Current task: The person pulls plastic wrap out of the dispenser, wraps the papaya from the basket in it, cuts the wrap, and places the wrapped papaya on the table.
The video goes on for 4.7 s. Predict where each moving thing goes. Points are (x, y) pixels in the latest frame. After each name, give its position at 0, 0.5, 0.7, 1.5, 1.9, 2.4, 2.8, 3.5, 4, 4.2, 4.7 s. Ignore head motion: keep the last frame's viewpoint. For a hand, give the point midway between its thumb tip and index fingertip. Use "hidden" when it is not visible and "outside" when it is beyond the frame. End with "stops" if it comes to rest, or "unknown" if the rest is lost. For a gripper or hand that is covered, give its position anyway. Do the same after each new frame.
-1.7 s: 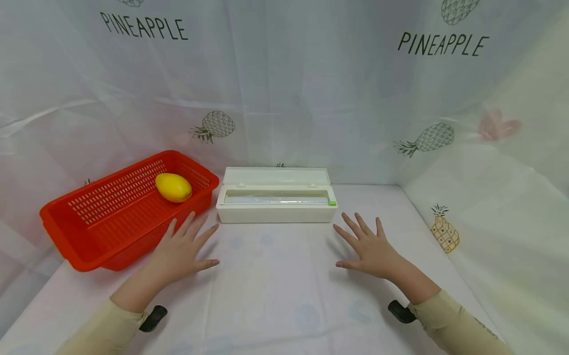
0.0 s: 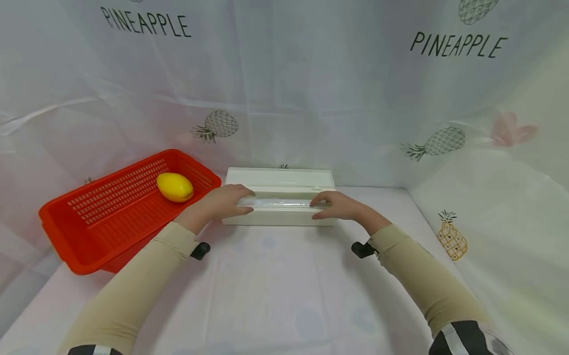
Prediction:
clear plastic wrap: (279, 203) (279, 203) (280, 202) (286, 202) (285, 202) (283, 201) (284, 198) (283, 194) (284, 190) stops
left hand: (252, 206) (249, 199) (249, 198) (264, 200) (254, 201) (253, 199) (254, 197) (247, 187) (245, 179) (245, 178) (241, 176)
right hand: (313, 213) (318, 205) (319, 202) (317, 198) (318, 199) (319, 196) (320, 190) (324, 181) (327, 176) (329, 175) (337, 179)

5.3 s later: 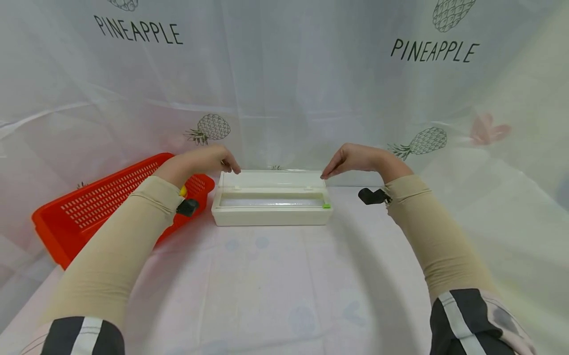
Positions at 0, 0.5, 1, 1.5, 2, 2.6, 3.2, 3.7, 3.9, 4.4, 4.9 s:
clear plastic wrap: (276, 187) (276, 182) (277, 177) (277, 170) (277, 162) (279, 155) (278, 159) (277, 182) (278, 193) (275, 217) (272, 251)
left hand: (233, 173) (228, 162) (226, 151) (228, 146) (230, 138) (229, 122) (221, 136) (207, 180) (203, 194) (190, 248) (197, 314)
right hand: (330, 177) (332, 161) (336, 149) (337, 141) (340, 134) (341, 117) (351, 124) (362, 155) (365, 170) (374, 228) (359, 274)

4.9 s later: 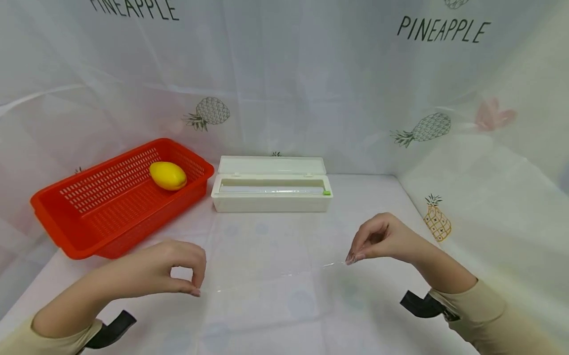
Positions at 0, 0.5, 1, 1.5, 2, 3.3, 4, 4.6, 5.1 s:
yellow papaya: (168, 176) (168, 176) (168, 176) (168, 176) (168, 176) (169, 174) (160, 180) (159, 164) (183, 156)
clear plastic wrap: (273, 237) (272, 250) (270, 256) (269, 257) (270, 262) stops
left hand: (197, 299) (202, 325) (208, 326) (210, 331) (207, 302) (173, 174) (166, 183) (163, 171) (184, 169)
right hand: (361, 260) (345, 302) (338, 318) (330, 318) (323, 286) (282, 217) (281, 220) (283, 216) (287, 209)

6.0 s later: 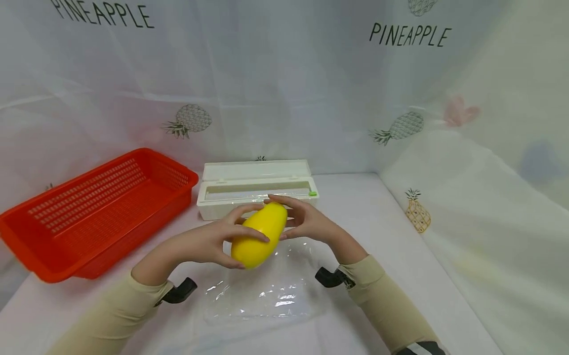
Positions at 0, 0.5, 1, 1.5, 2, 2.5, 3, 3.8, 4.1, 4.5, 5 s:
clear plastic wrap: (263, 274) (263, 274) (263, 274) (263, 274) (263, 274) (263, 274) (263, 274) (259, 266) (260, 267) (260, 267) (259, 260)
left hand: (255, 257) (246, 237) (241, 234) (247, 242) (244, 240) (232, 244) (228, 299) (208, 328) (204, 324) (204, 323) (200, 307)
right hand: (274, 218) (274, 223) (279, 229) (281, 242) (280, 241) (287, 242) (307, 279) (322, 320) (323, 321) (326, 314) (331, 297)

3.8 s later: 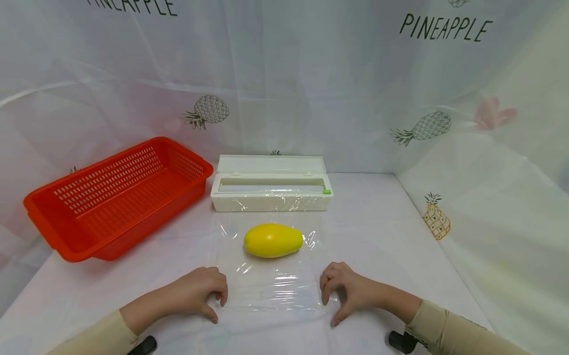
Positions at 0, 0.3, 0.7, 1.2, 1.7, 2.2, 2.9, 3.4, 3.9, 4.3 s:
yellow papaya: (273, 241) (273, 241) (273, 241) (273, 241) (272, 237) (272, 232) (271, 227) stops
clear plastic wrap: (270, 263) (271, 264) (272, 264) (272, 257) (273, 239) (273, 227) (272, 219) stops
left hand: (217, 320) (214, 315) (214, 315) (211, 299) (207, 268) (219, 232) (229, 208) (235, 207) (232, 218) (236, 225)
right hand: (331, 321) (333, 323) (336, 317) (342, 300) (344, 262) (343, 230) (326, 201) (316, 203) (314, 219) (313, 230)

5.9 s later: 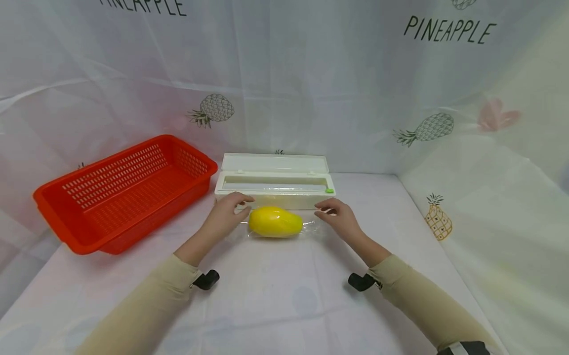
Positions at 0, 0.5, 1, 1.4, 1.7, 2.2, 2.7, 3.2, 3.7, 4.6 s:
left hand: (251, 207) (276, 217) (273, 223) (274, 224) (273, 223) (270, 222) (269, 223) (266, 218) (269, 217) (267, 214)
right hand: (317, 212) (283, 212) (277, 219) (280, 218) (277, 225) (278, 222) (282, 220) (281, 220) (282, 215) (284, 214)

